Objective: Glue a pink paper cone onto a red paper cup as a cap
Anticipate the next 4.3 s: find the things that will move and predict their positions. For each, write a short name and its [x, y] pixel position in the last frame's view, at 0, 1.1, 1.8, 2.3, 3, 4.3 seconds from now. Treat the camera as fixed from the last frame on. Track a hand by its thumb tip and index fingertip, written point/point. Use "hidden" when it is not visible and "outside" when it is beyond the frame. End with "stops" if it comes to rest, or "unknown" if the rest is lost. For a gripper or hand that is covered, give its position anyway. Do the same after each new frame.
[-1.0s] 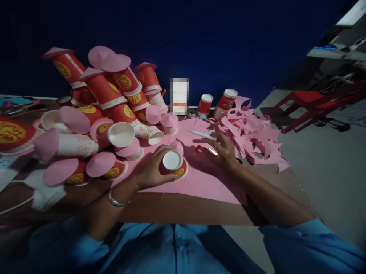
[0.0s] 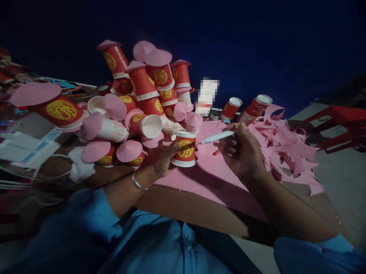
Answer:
white marker with red end: [218, 137] [221, 186] [218, 184] [214, 183] [217, 187] [214, 186]
left hand: [180, 144]/[184, 141] [181, 145]/[184, 143] [186, 147]/[191, 144] [187, 148]/[194, 143] [187, 148]/[193, 142] [188, 150]/[193, 139]
right hand: [238, 123]/[230, 131] [203, 175]/[205, 179] [200, 173]/[201, 178] [199, 170]/[199, 176] [201, 174]/[201, 179] [199, 173]/[200, 177]

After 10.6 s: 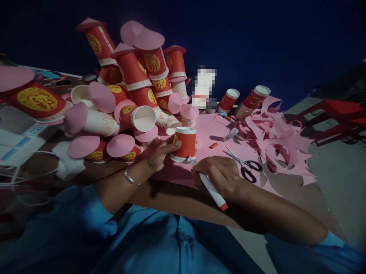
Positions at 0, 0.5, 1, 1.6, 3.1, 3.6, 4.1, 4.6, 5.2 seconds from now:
white marker with red end: [208, 183] [209, 192] [207, 186] stops
right hand: [195, 168]/[195, 172] [195, 177]/[194, 180] [195, 172]/[194, 177] [193, 173]/[194, 177] [195, 169]/[194, 176] [194, 172]/[194, 178] [194, 170]/[193, 175] [193, 172]/[193, 178] [194, 172]/[195, 179]

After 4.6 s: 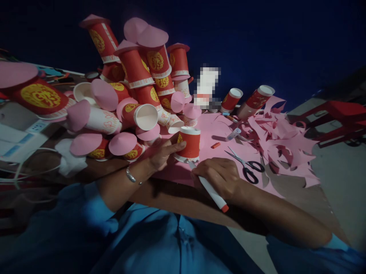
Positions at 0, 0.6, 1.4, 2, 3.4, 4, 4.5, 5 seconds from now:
white marker with red end: [208, 186] [209, 187] [206, 184] [212, 180] [209, 183] stops
left hand: [189, 143]/[195, 134] [187, 142]/[193, 131] [181, 136]/[190, 134] [185, 138]/[190, 134] [186, 141]/[191, 136] [188, 141]/[193, 136] unknown
right hand: [195, 172]/[196, 178] [197, 171]/[197, 178] [193, 173]/[192, 172] [197, 168]/[197, 169] [197, 169]/[196, 176] stops

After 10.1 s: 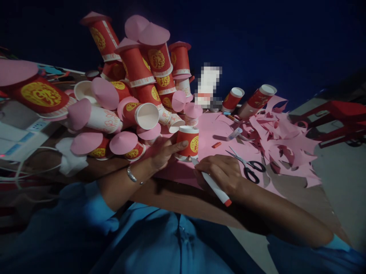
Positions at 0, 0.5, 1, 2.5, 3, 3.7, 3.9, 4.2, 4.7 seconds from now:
left hand: [191, 143]/[194, 132] [190, 142]/[194, 133] [191, 143]/[194, 133] [187, 139]/[190, 141] [186, 134]/[186, 145] [189, 138]/[196, 134] [187, 138]/[192, 139] [187, 138]/[188, 142] [187, 137]/[193, 136]

